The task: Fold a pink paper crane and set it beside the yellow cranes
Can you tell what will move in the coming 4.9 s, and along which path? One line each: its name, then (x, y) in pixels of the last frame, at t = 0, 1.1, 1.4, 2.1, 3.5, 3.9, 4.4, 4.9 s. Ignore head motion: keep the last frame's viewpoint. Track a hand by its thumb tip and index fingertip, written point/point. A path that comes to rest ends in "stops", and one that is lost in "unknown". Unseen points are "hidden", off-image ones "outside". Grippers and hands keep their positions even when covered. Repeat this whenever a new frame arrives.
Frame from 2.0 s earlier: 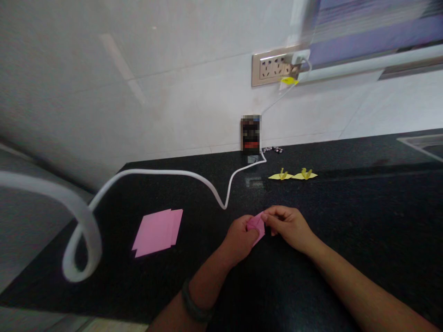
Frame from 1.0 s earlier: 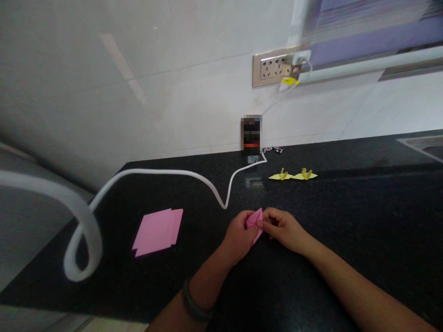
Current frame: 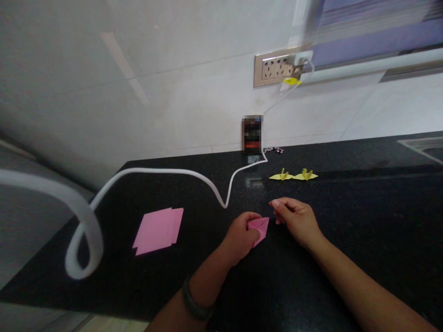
partly folded pink paper crane: (260, 229) (256, 218) (257, 222) (252, 217) (257, 227) (255, 231) (254, 214) (261, 225)
left hand: (258, 234)/(262, 219) (249, 214)/(248, 204) (255, 217)/(257, 227) (249, 213)/(253, 221) (255, 215)/(257, 220) (252, 213)/(252, 219) (247, 209)/(244, 212) (262, 222)/(262, 216)
right hand: (275, 204)/(269, 207) (261, 220)/(262, 224) (260, 220)/(262, 226) (258, 225)/(260, 231) (261, 219)/(259, 226) (260, 222)/(259, 228) (261, 219)/(262, 224) (265, 213)/(261, 217)

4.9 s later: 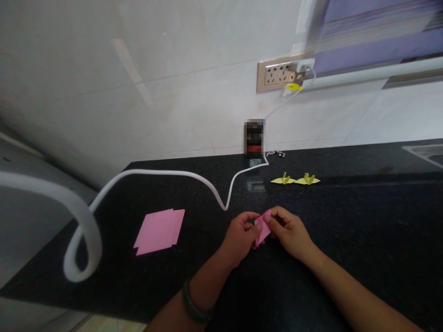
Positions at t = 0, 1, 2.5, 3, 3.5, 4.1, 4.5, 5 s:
left hand: (264, 225)/(263, 219) (264, 228)/(265, 223) (263, 229)/(271, 214) (263, 228)/(269, 213) (262, 228)/(270, 214) (265, 229)/(261, 211) stops
right hand: (267, 217)/(263, 220) (271, 216)/(265, 219) (274, 212)/(268, 216) (272, 212)/(266, 214) (272, 211)/(266, 214) (261, 222)/(261, 223) (262, 223)/(260, 224) (264, 226)/(261, 227)

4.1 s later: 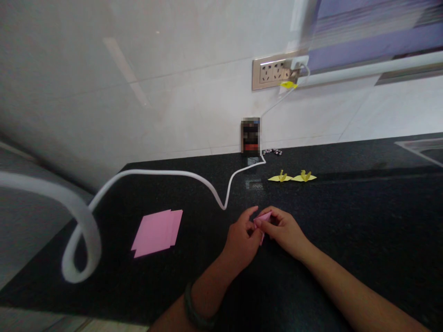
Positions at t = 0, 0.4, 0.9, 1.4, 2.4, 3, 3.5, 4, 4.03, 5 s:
partly folded pink paper crane: (262, 220) (264, 219) (264, 224) (262, 223) (257, 228) (259, 231) (259, 232) (259, 232) (259, 232) (264, 234)
left hand: (262, 227)/(258, 209) (261, 227)/(257, 211) (256, 228)/(259, 210) (259, 228)/(259, 211) (254, 215)/(259, 224) (259, 219)/(261, 228) (259, 220)/(260, 229) (260, 222)/(261, 230) (260, 222)/(261, 230) (263, 224)/(265, 234)
right hand: (258, 221)/(258, 221) (260, 221)/(258, 222) (261, 224)/(258, 226) (262, 222)/(258, 222) (260, 217)/(258, 220) (264, 214)/(260, 216) (266, 213)/(261, 218) (260, 219)/(260, 221) (259, 219)/(260, 222) (270, 209)/(267, 229)

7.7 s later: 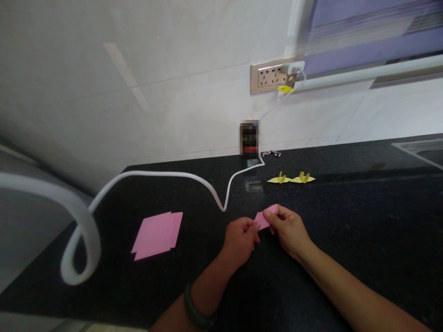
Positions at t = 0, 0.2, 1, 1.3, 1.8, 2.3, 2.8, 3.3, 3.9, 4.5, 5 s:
partly folded pink paper crane: (264, 219) (264, 218) (262, 224) (267, 215) (264, 219) (264, 219) (262, 224) (257, 223) (251, 220) stops
left hand: (259, 223)/(259, 235) (258, 223)/(256, 235) (255, 221)/(257, 232) (256, 221)/(258, 220) (258, 223)/(259, 240) (259, 224)/(261, 233) (256, 223)/(261, 222) (252, 219)/(254, 224) (246, 214)/(249, 220) (247, 211)/(261, 219) (247, 210)/(258, 210)
right hand: (266, 212)/(266, 220) (267, 211)/(267, 219) (262, 217)/(263, 223) (271, 209)/(271, 215) (268, 211)/(267, 219) (264, 219)/(260, 218) (263, 218)/(261, 223) (257, 225)/(256, 219) (256, 224)/(256, 231) (259, 222)/(252, 218) (258, 222)/(258, 215)

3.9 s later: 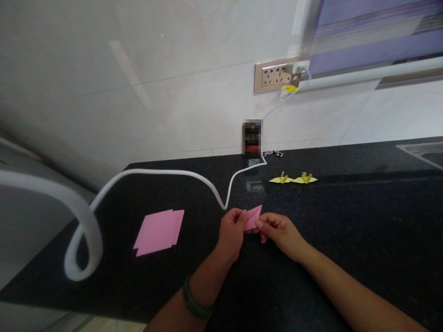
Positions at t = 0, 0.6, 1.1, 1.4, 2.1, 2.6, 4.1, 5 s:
left hand: (247, 213)/(251, 219) (249, 210)/(262, 219) (248, 209)/(260, 209) (258, 218)/(264, 219) (250, 214)/(255, 216) stops
right hand: (258, 223)/(257, 230) (260, 221)/(254, 217) (259, 221)/(259, 214) (266, 216)/(265, 210) (267, 217)/(263, 210) (264, 223)/(259, 214) (261, 231)/(256, 215) (268, 225)/(256, 213)

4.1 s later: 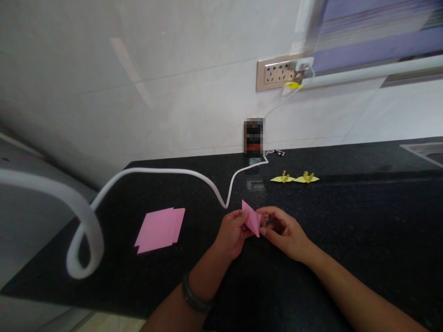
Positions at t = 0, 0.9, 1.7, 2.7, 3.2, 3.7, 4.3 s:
partly folded pink paper crane: (252, 219) (254, 217) (261, 224) (261, 223) (260, 220) stops
left hand: (250, 210)/(255, 214) (250, 211)/(255, 215) (255, 216)/(261, 222) (265, 228)/(268, 219) (262, 229)/(268, 213) (265, 229)/(268, 211) (260, 226)/(264, 212)
right hand: (262, 230)/(257, 214) (269, 224)/(257, 212) (270, 227)/(257, 226) (272, 229)/(257, 226) (271, 226)/(256, 219) (267, 219)/(259, 220) (266, 221)/(256, 217)

